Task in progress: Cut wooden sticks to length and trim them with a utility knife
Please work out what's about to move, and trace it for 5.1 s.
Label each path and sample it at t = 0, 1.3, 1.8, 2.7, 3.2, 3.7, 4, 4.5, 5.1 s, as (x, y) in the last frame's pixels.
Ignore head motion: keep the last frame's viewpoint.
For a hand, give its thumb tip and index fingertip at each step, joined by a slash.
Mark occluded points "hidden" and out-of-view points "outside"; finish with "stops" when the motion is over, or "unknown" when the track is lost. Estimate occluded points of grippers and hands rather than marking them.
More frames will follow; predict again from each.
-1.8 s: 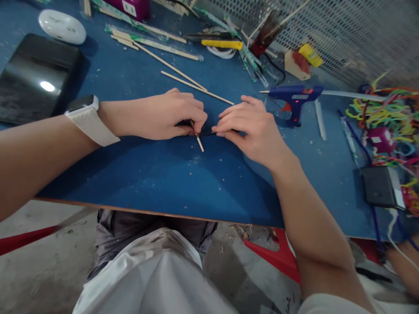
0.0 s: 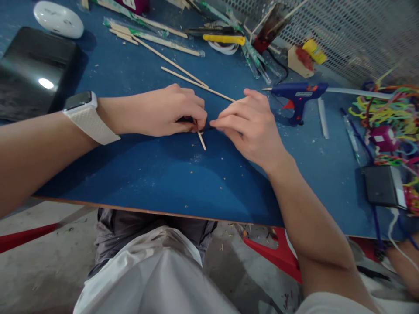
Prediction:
short wooden stick: (201, 138) (194, 145) (192, 148) (192, 149) stops
left hand: (201, 128)/(194, 136) (200, 139)/(194, 141) (198, 144)/(191, 148) (201, 144)/(190, 147) (200, 142)/(191, 144) (204, 143)/(190, 144) (203, 142)/(191, 145) (208, 145)/(188, 146) (205, 145)/(187, 147)
right hand: (220, 122)/(208, 127) (208, 138)/(199, 140) (207, 142)/(200, 143) (205, 144)/(200, 146) (205, 145)/(200, 149) (204, 145)/(201, 149) (206, 143)/(204, 148) (203, 143)/(199, 150) (204, 144)/(203, 152)

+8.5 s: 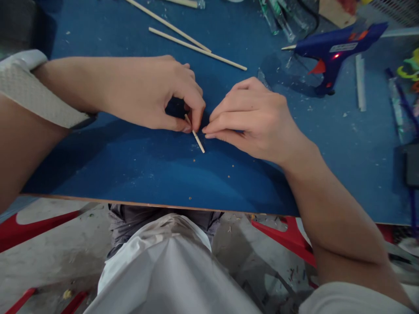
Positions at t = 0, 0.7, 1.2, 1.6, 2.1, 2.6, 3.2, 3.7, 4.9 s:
right hand: (205, 127)/(202, 136) (206, 129)/(203, 135) (206, 127)/(202, 137) (207, 128)/(204, 135) (200, 129)/(196, 138) (216, 127)/(215, 132) (219, 125)/(218, 135) (226, 126)/(224, 134) (222, 126)/(214, 133)

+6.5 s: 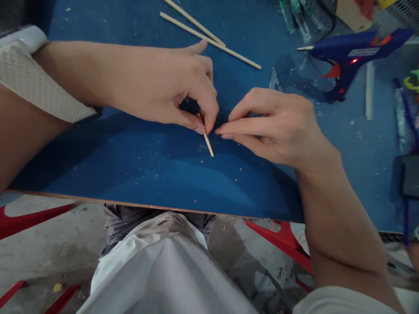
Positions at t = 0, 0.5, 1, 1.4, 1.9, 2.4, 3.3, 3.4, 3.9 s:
left hand: (219, 125)/(196, 133) (212, 133)/(195, 128) (222, 131)/(195, 132) (225, 122)/(198, 133) (230, 132)/(197, 132) (226, 130)/(198, 134) (225, 128)/(200, 133) (226, 130)/(202, 134) (222, 124)/(204, 135)
right hand: (225, 131)/(214, 135) (224, 133)/(216, 136) (219, 131)/(213, 136) (222, 129)/(216, 136) (219, 128)/(212, 138) (220, 124)/(215, 135) (234, 120)/(226, 130) (232, 123)/(224, 132) (232, 128)/(226, 136)

